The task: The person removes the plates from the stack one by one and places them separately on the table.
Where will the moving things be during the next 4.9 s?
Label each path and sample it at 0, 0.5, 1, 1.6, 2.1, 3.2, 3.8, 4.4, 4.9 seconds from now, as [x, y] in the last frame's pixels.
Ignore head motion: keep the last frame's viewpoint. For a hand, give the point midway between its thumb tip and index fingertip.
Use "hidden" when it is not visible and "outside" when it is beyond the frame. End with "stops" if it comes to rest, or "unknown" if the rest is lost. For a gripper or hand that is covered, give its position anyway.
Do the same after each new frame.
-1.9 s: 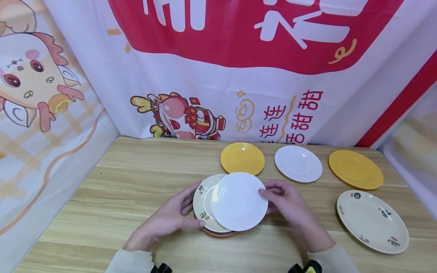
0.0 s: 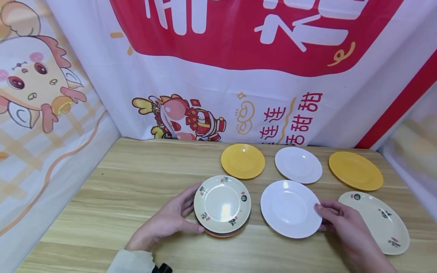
plain white plate: [291, 209] [291, 211] [291, 215] [293, 216] stops
right hand: [310, 203] [310, 207] [310, 212] [313, 215] [310, 201] [235, 207] stops

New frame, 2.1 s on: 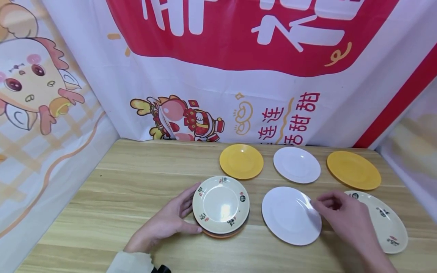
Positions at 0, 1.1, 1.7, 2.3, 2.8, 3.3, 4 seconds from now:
right hand: [308, 200] [234, 207] [233, 206] [233, 206] [233, 206] [241, 207] [238, 207]

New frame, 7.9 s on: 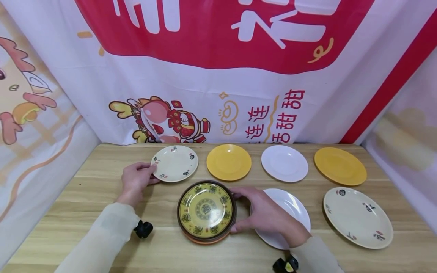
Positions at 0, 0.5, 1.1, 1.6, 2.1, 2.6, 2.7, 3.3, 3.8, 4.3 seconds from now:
left hand: [153, 165] [152, 166] [152, 166] [146, 165] [145, 165] [161, 182] [164, 186] [181, 203] stops

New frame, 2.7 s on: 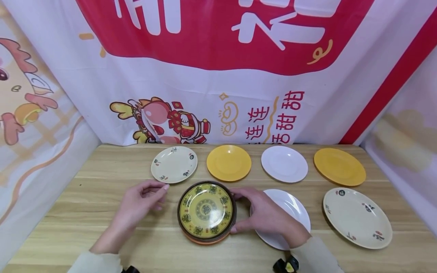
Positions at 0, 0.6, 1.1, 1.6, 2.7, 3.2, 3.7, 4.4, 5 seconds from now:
yellow patterned plate with dark brown rim: [207, 211] [207, 211] [207, 210] [206, 210] [203, 210] [201, 208] [198, 207] [193, 204] [161, 206]
left hand: [165, 187] [182, 203] [182, 204] [181, 204] [178, 203] [177, 197] [175, 195] [168, 194] [137, 200]

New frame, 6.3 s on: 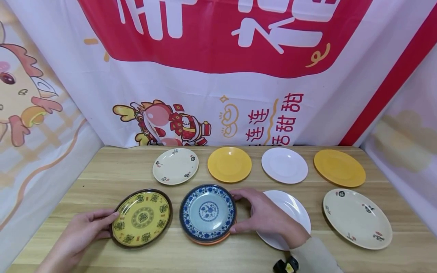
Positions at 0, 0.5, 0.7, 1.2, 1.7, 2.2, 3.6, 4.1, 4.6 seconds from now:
left hand: [117, 212] [116, 213] [116, 213] [113, 210] [116, 191] [157, 197] [180, 202] [181, 206] [183, 206]

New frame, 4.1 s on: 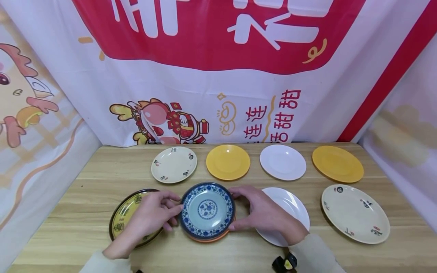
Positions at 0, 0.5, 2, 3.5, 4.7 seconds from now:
blue floral plate: [207, 211] [207, 211] [204, 207] [172, 190] [124, 178]
left hand: [179, 204] [182, 205] [180, 195] [145, 188] [100, 186]

